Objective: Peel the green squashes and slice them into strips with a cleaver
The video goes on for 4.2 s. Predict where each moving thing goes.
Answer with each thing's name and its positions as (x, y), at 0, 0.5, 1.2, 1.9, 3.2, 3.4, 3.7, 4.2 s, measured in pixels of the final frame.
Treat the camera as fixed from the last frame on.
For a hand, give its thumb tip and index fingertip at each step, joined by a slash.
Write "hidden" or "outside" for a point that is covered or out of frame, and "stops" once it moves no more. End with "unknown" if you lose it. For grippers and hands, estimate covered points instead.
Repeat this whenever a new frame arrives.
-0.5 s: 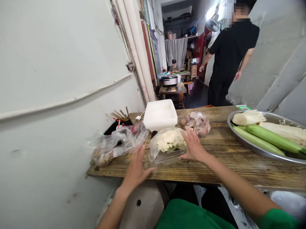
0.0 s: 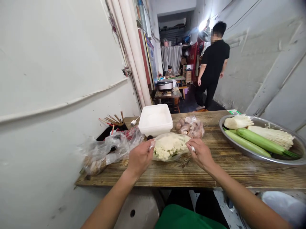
clear plastic bag of cauliflower: (170, 147) (176, 151) (174, 156) (215, 181) (215, 105) (208, 111) (212, 113) (212, 115)
left hand: (152, 144)/(155, 141) (166, 167)/(172, 145) (180, 185)/(195, 159) (191, 213)/(179, 174) unknown
right hand: (189, 143)/(185, 144) (192, 156)/(188, 144) (182, 162)/(182, 169) (212, 130)/(209, 136) (223, 82)/(228, 84) (219, 94)/(224, 94) (221, 96)/(225, 98) (228, 107)/(231, 108)

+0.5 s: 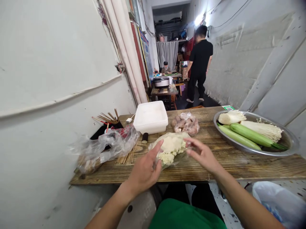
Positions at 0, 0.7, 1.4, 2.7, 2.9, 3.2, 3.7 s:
clear plastic bag of cauliflower: (170, 148) (167, 153) (204, 176) (211, 100) (204, 107) (207, 109) (207, 111)
left hand: (159, 163)/(165, 142) (173, 180)/(188, 154) (185, 206)/(175, 170) unknown
right hand: (186, 152)/(183, 140) (174, 158)/(175, 165) (203, 125)/(201, 131) (217, 79)/(222, 80) (213, 90)/(218, 91) (215, 93)/(220, 95) (223, 103)/(225, 104)

